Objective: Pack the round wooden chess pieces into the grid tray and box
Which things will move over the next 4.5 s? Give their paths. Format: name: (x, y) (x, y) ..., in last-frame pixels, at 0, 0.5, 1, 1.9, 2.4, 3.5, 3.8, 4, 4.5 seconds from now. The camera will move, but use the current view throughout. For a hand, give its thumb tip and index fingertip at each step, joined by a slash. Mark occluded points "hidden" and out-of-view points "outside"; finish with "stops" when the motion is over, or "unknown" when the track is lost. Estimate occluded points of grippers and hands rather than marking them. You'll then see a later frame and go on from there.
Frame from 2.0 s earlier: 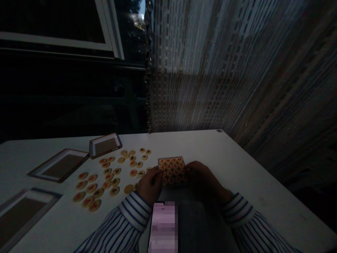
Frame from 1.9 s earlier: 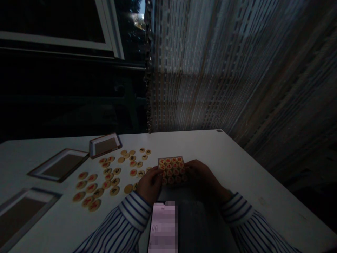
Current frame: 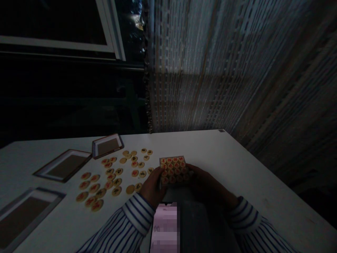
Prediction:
box tray filled with round chess pieces: (174, 171) (174, 169) (175, 169) (172, 164) stops
printed Chinese chess box lid: (107, 146) (107, 146) (107, 146) (107, 146) (107, 146) (107, 145) (108, 145) (108, 143) (109, 137)
left hand: (163, 186)/(163, 169) (163, 184)/(163, 167) (161, 183)/(162, 166) (136, 176)/(135, 164) (91, 158)/(91, 154) (101, 158)/(96, 146) (102, 157)/(98, 146) (102, 156)/(97, 144) (99, 143)/(96, 137)
right hand: (189, 181)/(182, 164) (189, 179)/(181, 164) (192, 183)/(185, 164) (196, 163)/(191, 158) (155, 140)/(153, 139) (118, 149)/(118, 143) (119, 148)/(118, 142) (119, 148)/(117, 140) (119, 142)/(119, 136)

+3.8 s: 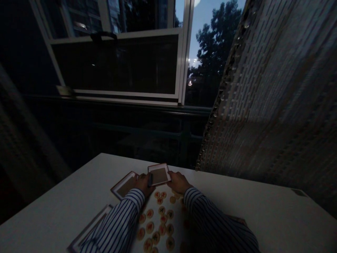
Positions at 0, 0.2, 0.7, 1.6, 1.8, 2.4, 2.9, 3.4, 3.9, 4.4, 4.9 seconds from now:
printed Chinese chess box lid: (159, 175) (159, 174) (164, 171) (186, 186) (194, 189) (219, 196) (234, 195) (236, 198) (236, 209) (237, 210) (241, 219)
left hand: (154, 188)/(151, 174) (155, 187)/(151, 172) (158, 177)/(154, 168) (174, 194)/(172, 184) (182, 197)/(178, 186) (207, 202)/(200, 189) (225, 200)/(216, 189) (228, 206)/(219, 187) (223, 206)/(216, 190) (230, 210)/(224, 194) (223, 202)/(214, 185)
right hand: (169, 183)/(167, 174) (169, 183)/(167, 173) (173, 180)/(172, 172) (203, 202)/(198, 185) (213, 207)/(207, 189) (246, 222)/(237, 200) (262, 221)/(252, 206) (264, 219)/(254, 206) (263, 225)/(251, 206) (254, 224)/(241, 201) (268, 219)/(252, 200)

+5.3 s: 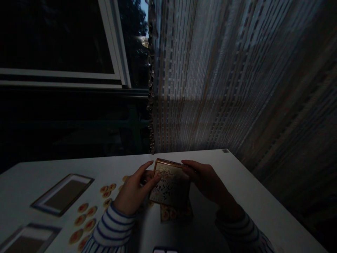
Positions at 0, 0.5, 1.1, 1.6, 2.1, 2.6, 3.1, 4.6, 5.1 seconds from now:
printed Chinese chess box lid: (170, 184) (171, 182) (171, 189) (168, 184) (163, 175) (161, 170) (166, 171) stops
left hand: (157, 177)/(153, 162) (157, 178)/(153, 163) (157, 177)/(156, 164) (150, 169)/(148, 164) (144, 165)/(143, 160) (143, 166)/(142, 159) (146, 170)/(142, 161) (146, 169)/(146, 164) (147, 170)/(148, 166)
right hand: (186, 168)/(181, 162) (187, 167)/(181, 163) (184, 172)/(177, 168) (186, 168)/(180, 159) (184, 171)/(178, 163) (183, 174)/(176, 165) (184, 174)/(176, 167) (185, 172)/(183, 158) (183, 172)/(177, 163)

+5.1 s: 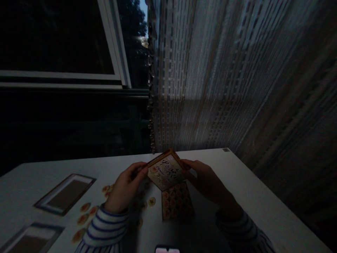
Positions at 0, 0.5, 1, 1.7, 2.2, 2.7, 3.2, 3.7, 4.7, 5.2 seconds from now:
printed Chinese chess box lid: (166, 171) (167, 174) (169, 172) (164, 161) (166, 160) (171, 156) (172, 157) (171, 160) (170, 167) (172, 171)
left hand: (148, 169)/(149, 165) (154, 177)/(154, 166) (155, 177)/(157, 170) (153, 169)/(153, 165) (155, 169)/(154, 163) (160, 179)/(159, 160) (156, 177)/(159, 163) (156, 178)/(159, 164) (156, 179)/(157, 164) (158, 177)/(159, 164)
right hand: (184, 171)/(178, 162) (183, 174)/(177, 165) (187, 168)/(183, 156) (183, 171)/(182, 154) (184, 169)/(180, 157) (187, 164)/(186, 155) (187, 163)/(185, 155) (188, 162)/(184, 156) (190, 174)/(182, 165) (189, 174)/(183, 167)

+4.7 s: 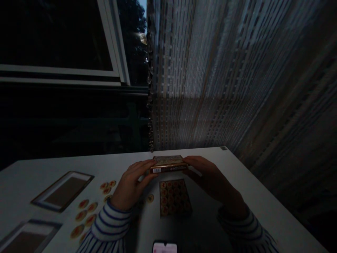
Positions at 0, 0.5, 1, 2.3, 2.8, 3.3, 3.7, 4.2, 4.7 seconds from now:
printed Chinese chess box lid: (169, 164) (171, 168) (172, 171) (174, 173) (175, 174) stops
left hand: (154, 175)/(156, 161) (157, 174)/(158, 161) (159, 175)/(159, 165) (162, 177)/(163, 169) (162, 177)/(162, 170) (162, 178)/(162, 171) (162, 178)/(163, 172) stops
right hand: (188, 171)/(180, 162) (188, 171)/(182, 164) (187, 172)/(182, 167) (189, 175)/(184, 172) stops

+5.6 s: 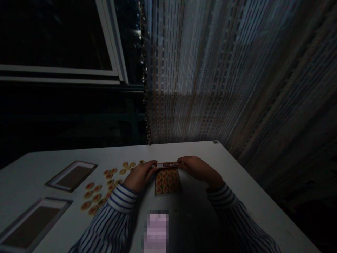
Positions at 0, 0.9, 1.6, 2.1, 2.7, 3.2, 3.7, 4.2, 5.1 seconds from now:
printed Chinese chess box lid: (168, 165) (167, 172) (167, 173) (167, 174) (167, 176) stops
left hand: (156, 168)/(158, 162) (156, 178)/(159, 173) (155, 185)/(159, 177) (155, 189)/(159, 181) (156, 193)/(159, 184) (157, 194)/(159, 187) (156, 195)/(159, 188) (156, 196)/(159, 190) (159, 196)/(161, 185)
right hand: (180, 166)/(177, 165) (182, 175)/(180, 173) (182, 180)/(182, 179) (184, 185)/(179, 180) (185, 188)/(179, 183) (185, 190)/(179, 185) (185, 192)/(179, 187) (185, 192)/(178, 188) (183, 193)/(175, 184)

